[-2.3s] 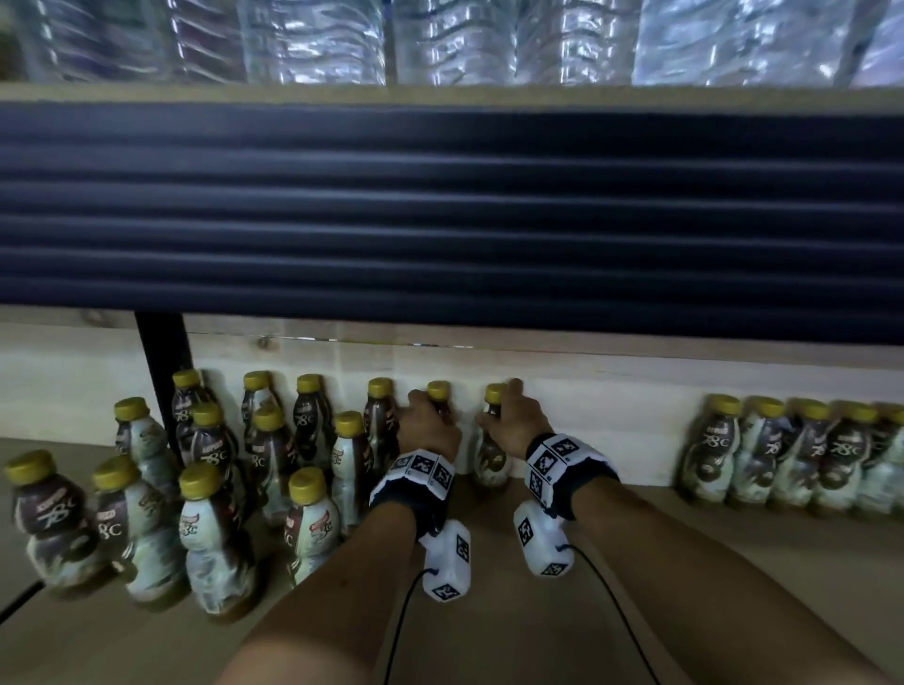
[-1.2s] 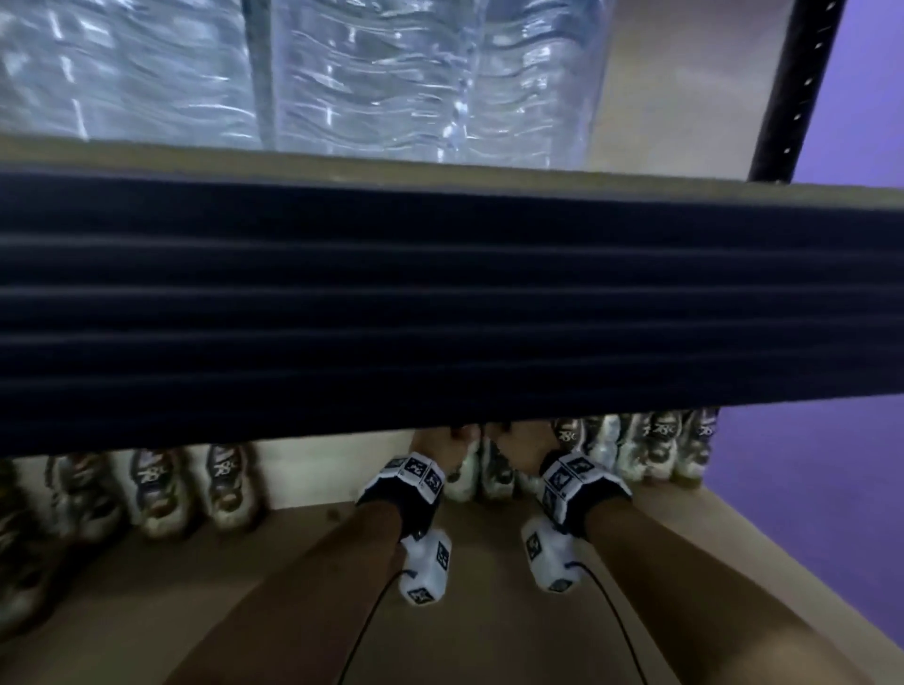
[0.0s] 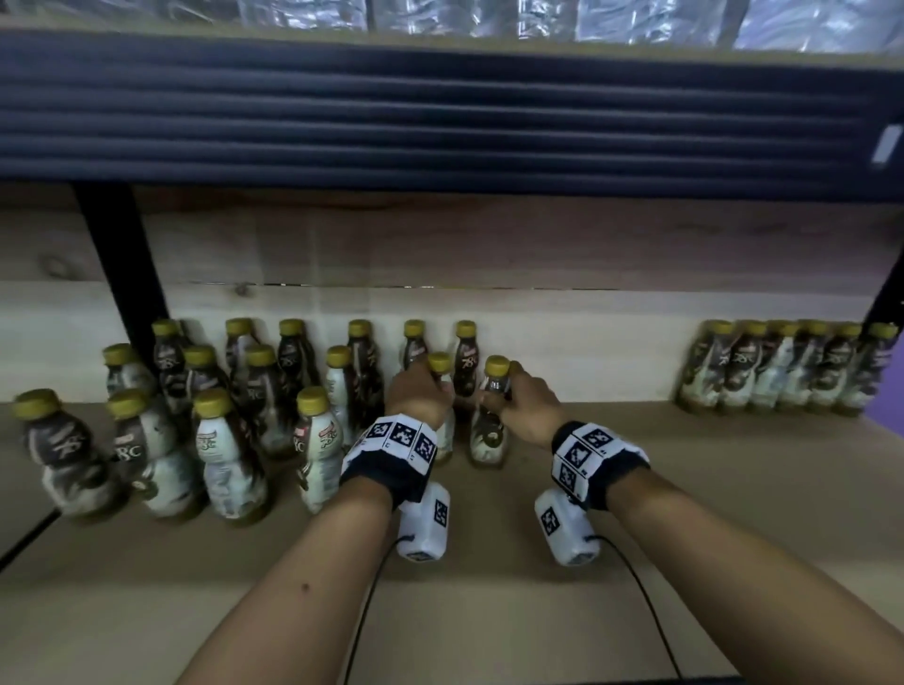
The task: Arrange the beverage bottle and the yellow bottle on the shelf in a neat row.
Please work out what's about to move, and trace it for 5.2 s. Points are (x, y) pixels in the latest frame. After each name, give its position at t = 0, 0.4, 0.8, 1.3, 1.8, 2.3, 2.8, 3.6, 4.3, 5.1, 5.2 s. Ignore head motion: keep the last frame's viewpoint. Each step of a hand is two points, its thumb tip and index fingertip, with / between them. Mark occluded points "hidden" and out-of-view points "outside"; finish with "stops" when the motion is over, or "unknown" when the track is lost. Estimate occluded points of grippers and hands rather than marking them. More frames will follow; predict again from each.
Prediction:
yellow-capped coffee bottle: (442, 405) (417, 401) (416, 403) (416, 402) (415, 393) (414, 383) stops
yellow-capped coffee bottle: (492, 412) (484, 410) (473, 408) (470, 410) (475, 395) stops
yellow-capped coffee bottle: (705, 366) (705, 366) (705, 366) (705, 366) (705, 366) (705, 366) (693, 369) (614, 437) (415, 449) stops
yellow-capped coffee bottle: (740, 366) (740, 366) (740, 366) (740, 366) (740, 366) (740, 366) (727, 375) (666, 454) (482, 461) (472, 460) (472, 463)
left hand: (444, 379)/(431, 365) (420, 379)/(400, 371) (422, 380)/(401, 373) (421, 379)/(402, 375) (463, 330)/(443, 301) (657, 359)/(647, 354) (730, 347)/(721, 350) (642, 414)/(623, 423) (405, 447)/(396, 440) (422, 437)/(402, 440) (424, 434)/(401, 425)
right hand: (477, 394)/(497, 380) (473, 391)/(485, 372) (458, 391)/(471, 372) (460, 387)/(463, 369) (525, 357)/(533, 340) (761, 368)/(755, 354) (744, 362)/(757, 350) (667, 438)/(666, 419) (470, 451)/(466, 423) (456, 442)/(466, 421) (453, 440)/(466, 419)

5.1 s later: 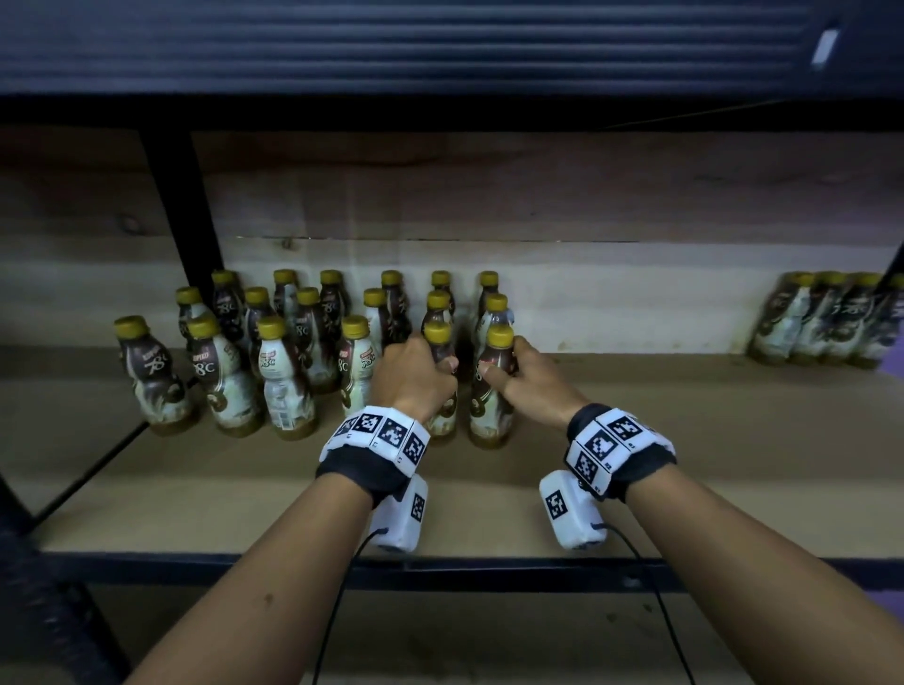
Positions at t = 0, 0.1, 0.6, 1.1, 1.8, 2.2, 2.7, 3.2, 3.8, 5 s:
yellow-capped coffee bottle: (781, 318) (781, 318) (781, 318) (781, 318) (782, 318) (751, 327) (582, 326) (536, 314) (535, 309) (537, 306)
yellow-capped coffee bottle: (815, 318) (815, 318) (815, 318) (815, 318) (818, 318) (790, 327) (620, 326) (586, 319) (582, 315) (589, 305)
left hand: (449, 361)/(432, 363) (451, 358)/(431, 351) (585, 272)/(568, 265) (732, 333)/(723, 330) (802, 321)/(783, 297) (774, 300)/(756, 300) (597, 305)/(574, 303) (546, 301)/(528, 296) (545, 295)/(522, 291) (865, 317)/(843, 300)
right hand: (479, 365)/(488, 350) (477, 362)/(488, 348) (618, 308)/(620, 294) (832, 342)/(833, 319) (815, 312)/(842, 292) (794, 307)/(793, 304) (620, 307)/(625, 301) (589, 301)/(590, 291) (575, 297)/(584, 287) (875, 318)/(897, 314)

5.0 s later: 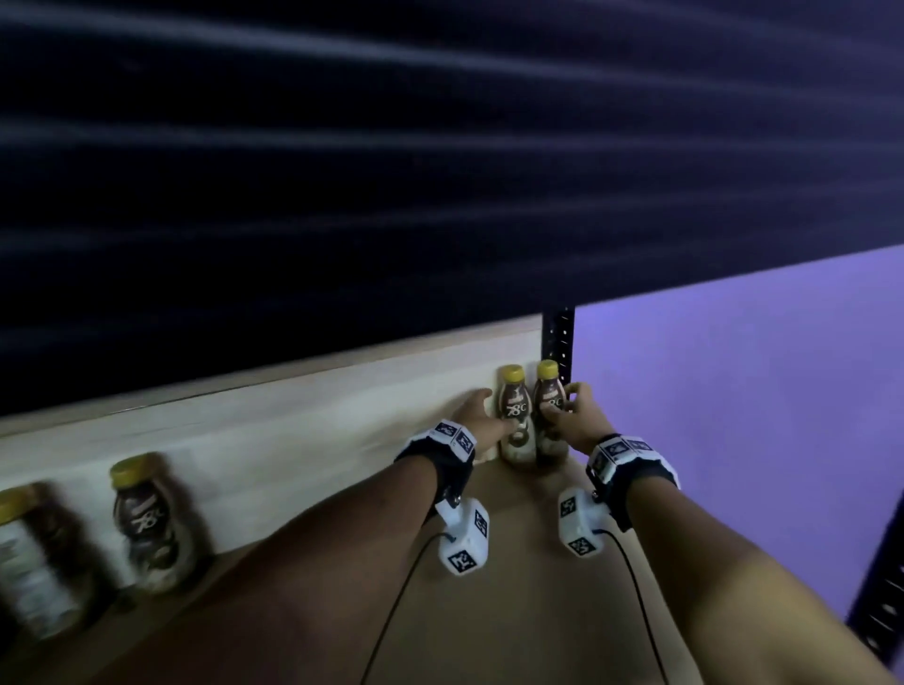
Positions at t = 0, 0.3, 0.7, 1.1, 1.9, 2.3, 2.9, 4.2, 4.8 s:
yellow-capped coffee bottle: (516, 415) (493, 429) (425, 491) (194, 604) outside outside hidden hidden hidden
yellow-capped coffee bottle: (551, 411) (533, 428) (475, 489) (272, 577) (105, 632) (106, 631) outside hidden hidden
left hand: (520, 422)/(506, 398) (510, 413)/(506, 421) (437, 479)/(442, 475) (227, 577)/(232, 546) (13, 642)/outside (7, 650)/outside unknown
right hand: (541, 410)/(560, 399) (534, 428)/(537, 414) (471, 504)/(465, 455) (275, 598)/(267, 558) (81, 657)/(101, 584) (77, 658)/(134, 585) outside outside outside

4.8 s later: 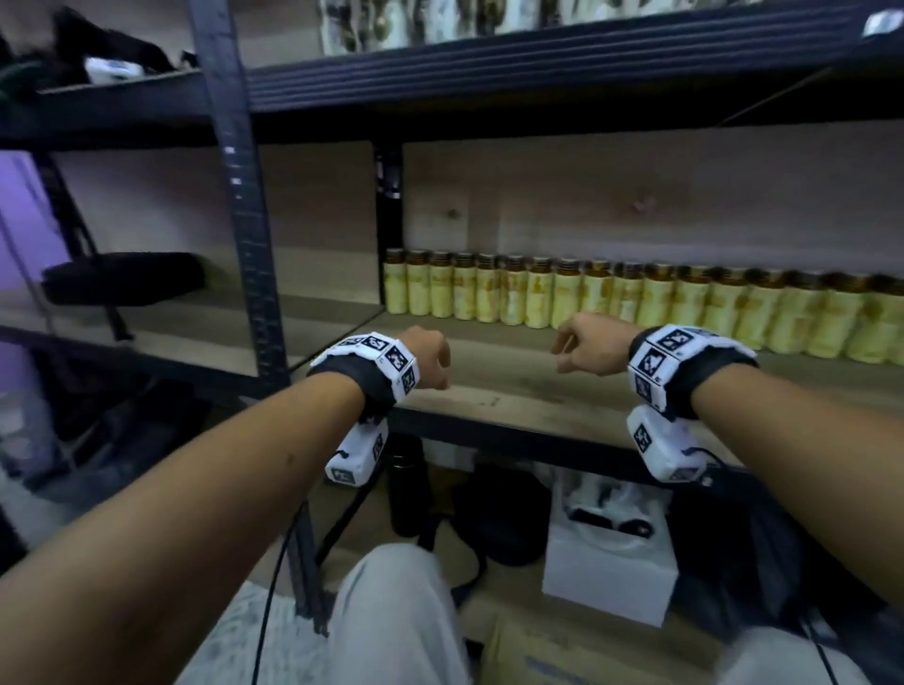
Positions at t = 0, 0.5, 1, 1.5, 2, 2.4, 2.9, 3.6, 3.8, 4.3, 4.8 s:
yellow bottle with silver cap: (395, 281) (395, 281) (395, 281) (395, 281) (395, 281) (395, 281) (395, 281) (399, 274) (404, 271) (406, 251) (406, 251)
yellow bottle with silver cap: (418, 282) (418, 282) (418, 282) (418, 282) (418, 282) (418, 282) (418, 282) (429, 288) (453, 287) (452, 285) (451, 262)
yellow bottle with silver cap: (441, 285) (441, 285) (441, 285) (438, 292) (396, 316) (403, 330) stops
yellow bottle with silver cap: (465, 287) (465, 287) (465, 287) (462, 295) (452, 319) (434, 334) (440, 342) (440, 342) (440, 342) (440, 342) (434, 331)
left hand: (449, 380)/(445, 359) (383, 335)/(384, 323) (433, 268)/(435, 247) (442, 282)/(436, 251) (403, 297)/(398, 265) (409, 312)/(405, 280) (393, 243)/(383, 235) (407, 285)/(386, 271) (410, 282)/(390, 270) (400, 284)/(392, 274) (404, 282)/(406, 294)
right hand: (552, 363)/(555, 353) (477, 321)/(478, 317) (468, 260)/(474, 251) (465, 296)/(454, 263) (450, 308)/(444, 270) (425, 325)/(428, 290) (430, 255)/(438, 236) (423, 273)/(430, 244) (441, 273)/(450, 234) (441, 269)/(455, 245) (421, 324)/(426, 295)

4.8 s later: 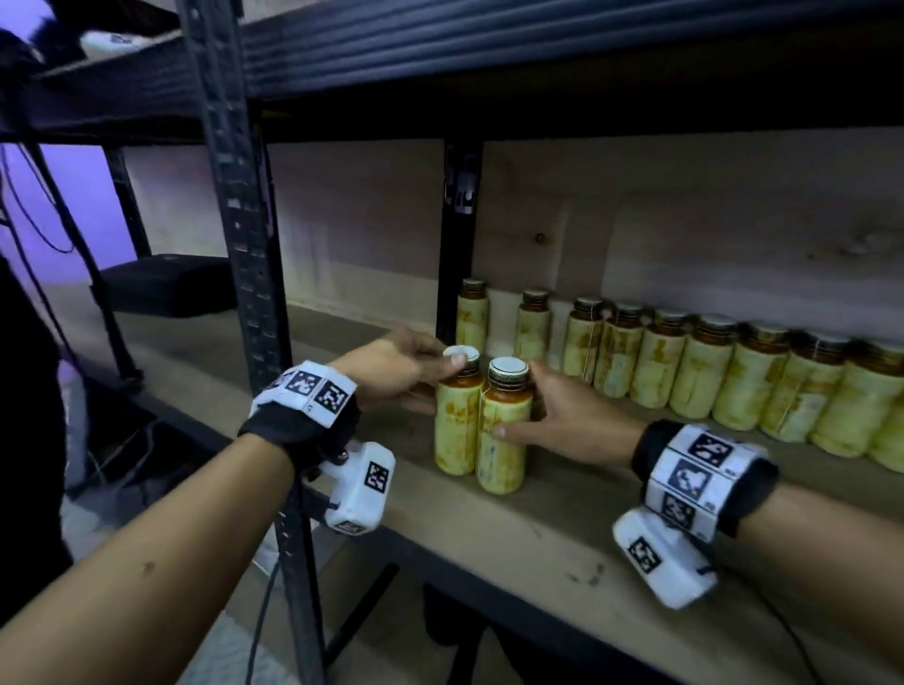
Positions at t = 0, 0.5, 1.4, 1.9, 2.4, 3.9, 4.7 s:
yellow bottle with silver cap: (458, 411) (447, 359) (441, 337) (444, 338) (446, 325) stops
yellow bottle with silver cap: (503, 425) (483, 366) (507, 357) (513, 353) (519, 343) stops
yellow bottle with silver cap: (582, 340) (582, 340) (582, 340) (582, 340) (587, 339) (419, 365) (406, 359)
yellow bottle with silver cap: (617, 352) (617, 352) (617, 352) (617, 352) (617, 352) (453, 378) (477, 381)
left hand: (466, 357)/(467, 367) (459, 333)/(438, 315) (450, 309)/(425, 302) (451, 314)/(433, 311) (525, 274)/(514, 262) (435, 339)/(407, 330) (417, 332)/(394, 328)
right hand: (486, 431)/(495, 372) (470, 359)/(492, 325) (495, 350)/(515, 317) (497, 348)/(516, 328) (585, 329)/(582, 298) (433, 375)/(445, 342) (451, 369)/(482, 320)

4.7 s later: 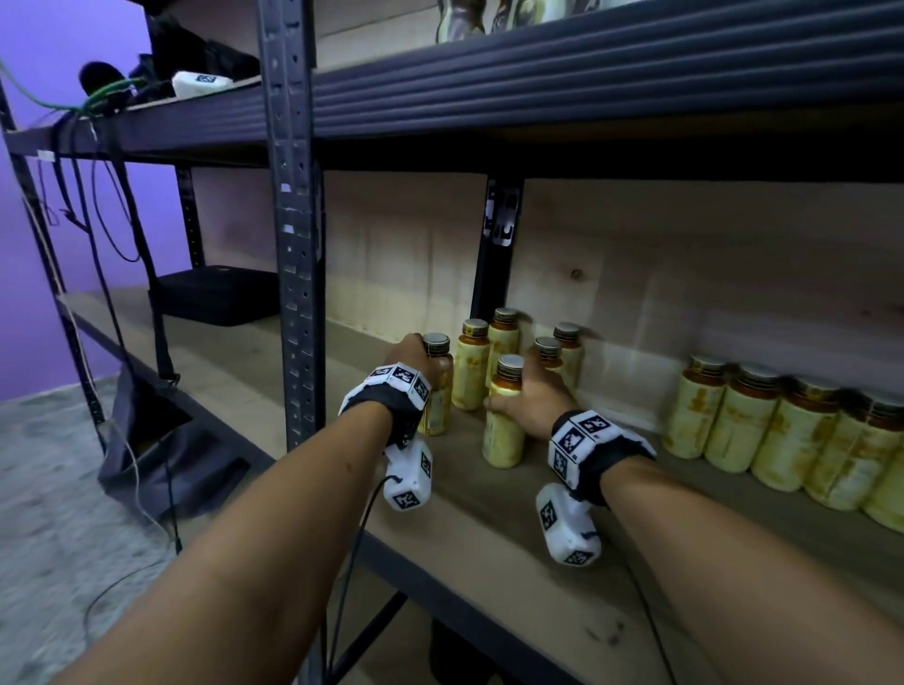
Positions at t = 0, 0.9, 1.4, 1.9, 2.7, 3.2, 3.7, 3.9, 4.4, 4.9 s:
yellow bottle with silver cap: (694, 407) (694, 407) (694, 407) (620, 380) (636, 378) stops
yellow bottle with silver cap: (740, 418) (740, 418) (743, 419) (675, 401) (704, 381) stops
yellow bottle with silver cap: (794, 434) (794, 434) (794, 434) (794, 434) (794, 434) (794, 434) (801, 437) (768, 443) (610, 410) (600, 406)
yellow bottle with silver cap: (852, 451) (852, 451) (852, 451) (852, 451) (847, 456) (843, 460) (826, 465) (795, 471) (666, 441) (661, 434)
left hand: (448, 358)/(426, 353) (646, 390)/(641, 381) (717, 387)/(689, 377) (625, 359)/(617, 357) (643, 361)/(622, 349) (814, 420)/(759, 372) (790, 408)/(777, 390) (757, 416)/(741, 398) (608, 387)/(590, 378) (599, 384)/(586, 369)
right hand: (480, 398)/(513, 352) (703, 407)/(727, 394) (729, 405)/(754, 368) (661, 377)/(693, 360) (747, 370)/(787, 338) (855, 460)/(850, 408) (829, 442)/(850, 419) (788, 453)/(801, 430) (656, 421)/(680, 412) (648, 413)/(680, 408)

